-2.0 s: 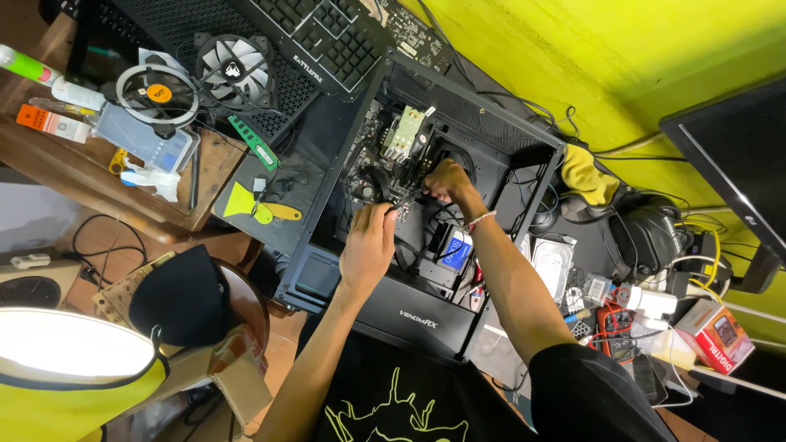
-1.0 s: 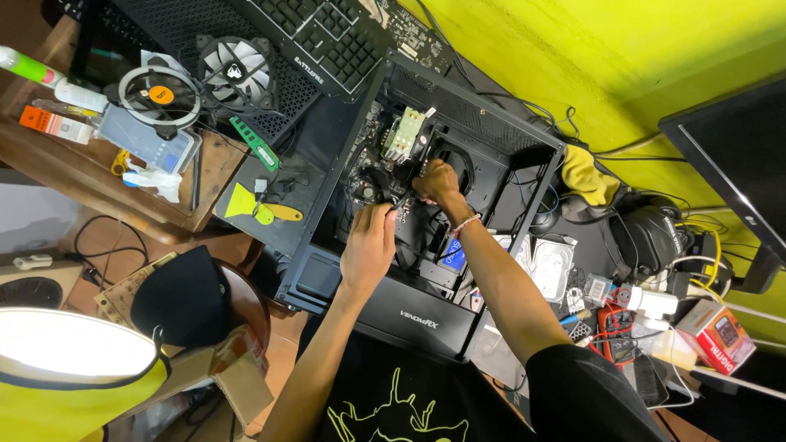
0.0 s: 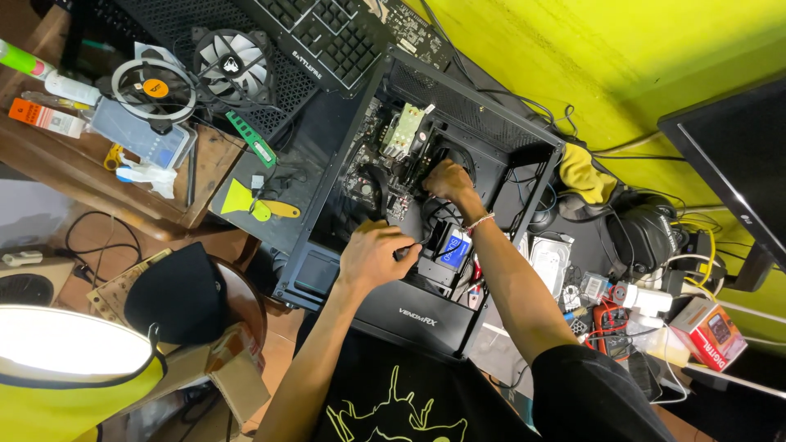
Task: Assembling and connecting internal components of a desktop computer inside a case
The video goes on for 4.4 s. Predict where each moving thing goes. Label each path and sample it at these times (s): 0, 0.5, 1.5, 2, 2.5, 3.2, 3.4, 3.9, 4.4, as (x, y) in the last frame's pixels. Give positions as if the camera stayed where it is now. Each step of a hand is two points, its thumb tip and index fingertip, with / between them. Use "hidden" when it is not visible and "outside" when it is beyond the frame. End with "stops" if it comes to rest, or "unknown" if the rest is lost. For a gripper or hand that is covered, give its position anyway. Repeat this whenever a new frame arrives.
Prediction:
black power cable bundle: (381, 196) (380, 197) (383, 196) (384, 205) (379, 227) (379, 227) (379, 227) hidden hidden
left hand: (416, 244)/(396, 258) (417, 244)/(397, 258) (417, 237)/(398, 251) (402, 228)/(394, 200) (476, 395)/(502, 359) (434, 403)/(423, 374) (457, 389)/(474, 358) (394, 277)/(406, 240) (312, 191)/(294, 185)
right hand: (428, 185)/(430, 187) (424, 191)/(436, 187) (419, 184)/(423, 186) (439, 228)/(428, 227) (325, 348)/(345, 341) (303, 348)/(324, 340) (288, 352)/(309, 345) (228, 306)/(246, 299) (211, 210)/(227, 207)

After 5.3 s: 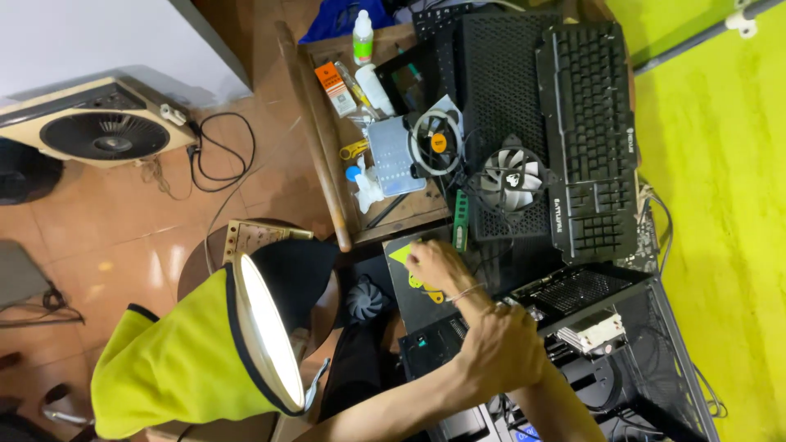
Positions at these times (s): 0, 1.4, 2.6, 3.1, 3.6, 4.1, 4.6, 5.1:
black fan with white blades: (512, 179) (512, 179) (512, 179) (515, 175) (542, 169) (583, 158) (623, 191) hidden
black fan with grey-white blades: hidden hidden hidden hidden (507, 168) (546, 172) (577, 178) (605, 184)
black mesh front panel: (506, 120) (506, 120) (506, 120) (506, 120) (501, 104) (514, 90) (539, 110) (518, 131)
black Battlefire keyboard: (589, 140) (589, 140) (589, 140) (589, 140) (587, 131) (585, 109) (593, 110) (574, 61)
left hand: (543, 337)/(518, 333) (491, 321)/(468, 305) (422, 195)/(408, 184) (477, 205)/(467, 183) (493, 190)/(473, 185) (543, 191)/(516, 168) (572, 221)/(565, 187) (504, 213)/(492, 193)
right hand: (410, 253)/(418, 266) (395, 285)/(419, 289) (405, 258)/(427, 268) (483, 210)/(512, 167) (518, 196)/(538, 159) (527, 206)/(568, 158) (587, 233)/(626, 203) (581, 237)/(617, 201)

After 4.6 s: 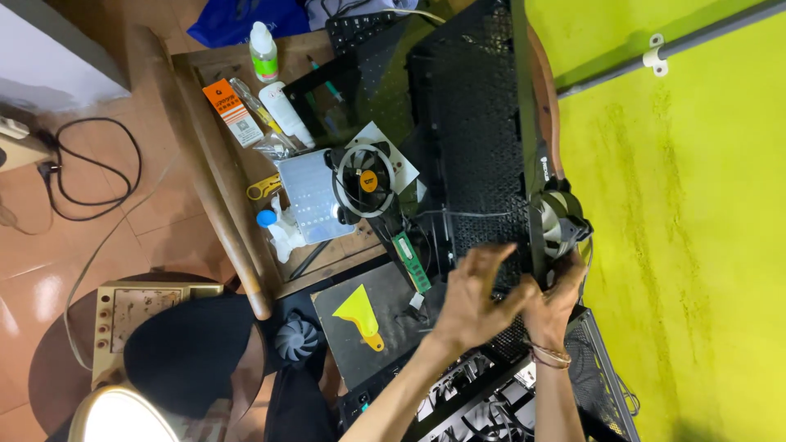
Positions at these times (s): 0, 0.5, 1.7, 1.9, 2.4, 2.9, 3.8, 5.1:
black fan with white blades: (559, 226) hidden (588, 196) stops
black fan with grey-white blades: (524, 230) (548, 230) (564, 195) (522, 195) (486, 208) (471, 211) stops
black fan with white ring: (366, 180) (366, 180) (366, 180) (366, 180) (366, 180) (368, 189) (437, 164) (437, 164)
black mesh front panel: (476, 145) (456, 165) (512, 140) (511, 136) (466, 139) (446, 139) (439, 151) (439, 151)
black Battlefire keyboard: (540, 166) (530, 150) stops
clear plastic tool box: (316, 196) (316, 196) (316, 196) (316, 196) (316, 196) (316, 196) (309, 182) (316, 187)
left hand: (525, 286)/(514, 246) (449, 265)/(433, 239) (488, 228)/(475, 202) (483, 239)/(470, 209) (388, 244)/(373, 234) (378, 210)/(366, 192) (346, 197)/(316, 169) (351, 210)/(310, 154)
right hand: (532, 281)/(569, 249) (527, 285)/(560, 249) (582, 229)/(589, 224) (529, 222)/(541, 215) (488, 231)/(500, 228) (479, 235)/(488, 227) (418, 234)/(436, 191) (406, 225)/(412, 176)

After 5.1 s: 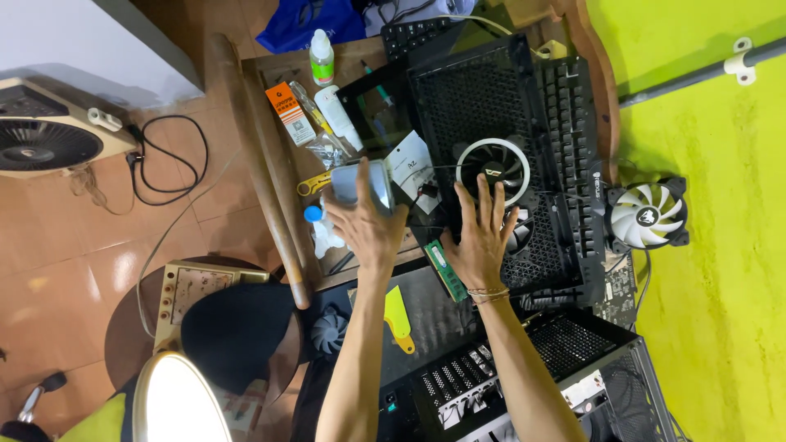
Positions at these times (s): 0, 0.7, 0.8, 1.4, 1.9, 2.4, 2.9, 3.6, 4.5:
black fan with grey-white blades: (512, 228) (512, 228) (522, 229) (537, 234) (536, 234) (534, 234) (538, 234) (546, 238) (547, 235)
black fan with white ring: (493, 173) (493, 178) (501, 176) (517, 177) (520, 175) (512, 180) (519, 178) (533, 180) (532, 173)
black mesh front panel: (491, 162) (494, 167) (501, 164) (521, 169) (516, 166) (513, 169) (518, 168) (531, 172) (530, 169)
tinted glass side panel: (409, 135) (412, 143) (416, 143) (427, 159) (425, 157) (423, 161) (431, 159) (437, 158) (439, 157)
clear plastic tool box: (362, 190) (353, 209) stops
green RAM stick: (446, 271) (448, 276) (450, 277) (464, 285) (472, 270) (481, 289) hidden hidden hidden
white paper packet: (413, 169) (413, 169) (418, 170) (432, 159) (452, 151) (451, 151) (456, 146) stops
slim black keyboard: (415, 37) (415, 37) (415, 37) (415, 37) (415, 37) (415, 37) (415, 37) (425, 167) (431, 160)
left hand: (394, 215)/(360, 159) (437, 251)/(414, 228) (438, 249)/(415, 226) (446, 257)/(429, 233) (459, 266)/(437, 231) (446, 270)/(437, 234) (428, 263)/(435, 229) (413, 258)/(409, 246) (451, 248)/(452, 216)
right hand: (447, 234)/(457, 185) (451, 231)/(462, 184) (459, 230)/(469, 183) (474, 220)/(495, 176) (489, 215)/(510, 170) (463, 254)/(483, 191) (451, 261)/(479, 206) (464, 267)/(485, 209) (467, 265)/(490, 208)

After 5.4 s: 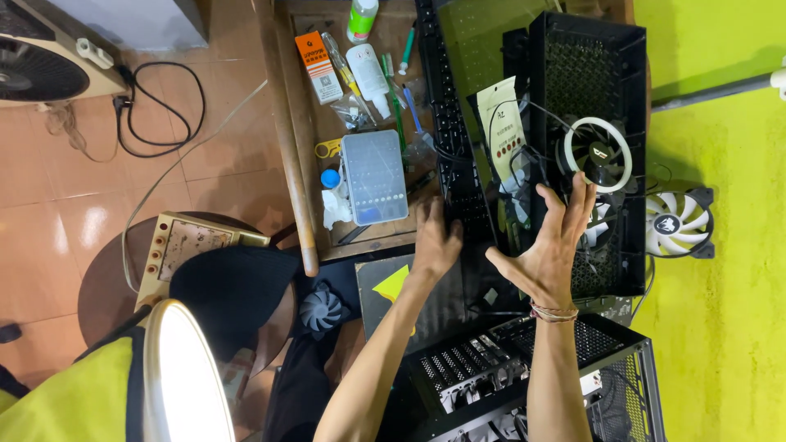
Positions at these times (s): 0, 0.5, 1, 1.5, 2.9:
black fan with grey-white blades: (594, 225) (595, 222) (593, 219) (584, 218) (557, 230)
black fan with white ring: (597, 155) (598, 153) (597, 153) (589, 156) (560, 164)
black mesh front panel: (589, 153) (588, 153) (590, 153) (584, 159) (563, 176)
tinted glass side panel: (489, 129) (489, 126) (487, 122) (477, 122) (458, 129)
white paper packet: (501, 125) (503, 129) (499, 128) (489, 134) (461, 149)
slim black keyboard: (452, 135) (448, 132) (459, 3) stops
left hand: (458, 224)/(445, 193) (470, 180)/(425, 144) (443, 147)/(432, 104) (424, 161)/(418, 117) (450, 242)/(452, 202)
right hand: (499, 246)/(537, 188) (499, 246)/(537, 185) (493, 243)/(534, 181) (482, 245)/(522, 185) (460, 244)/(491, 205)

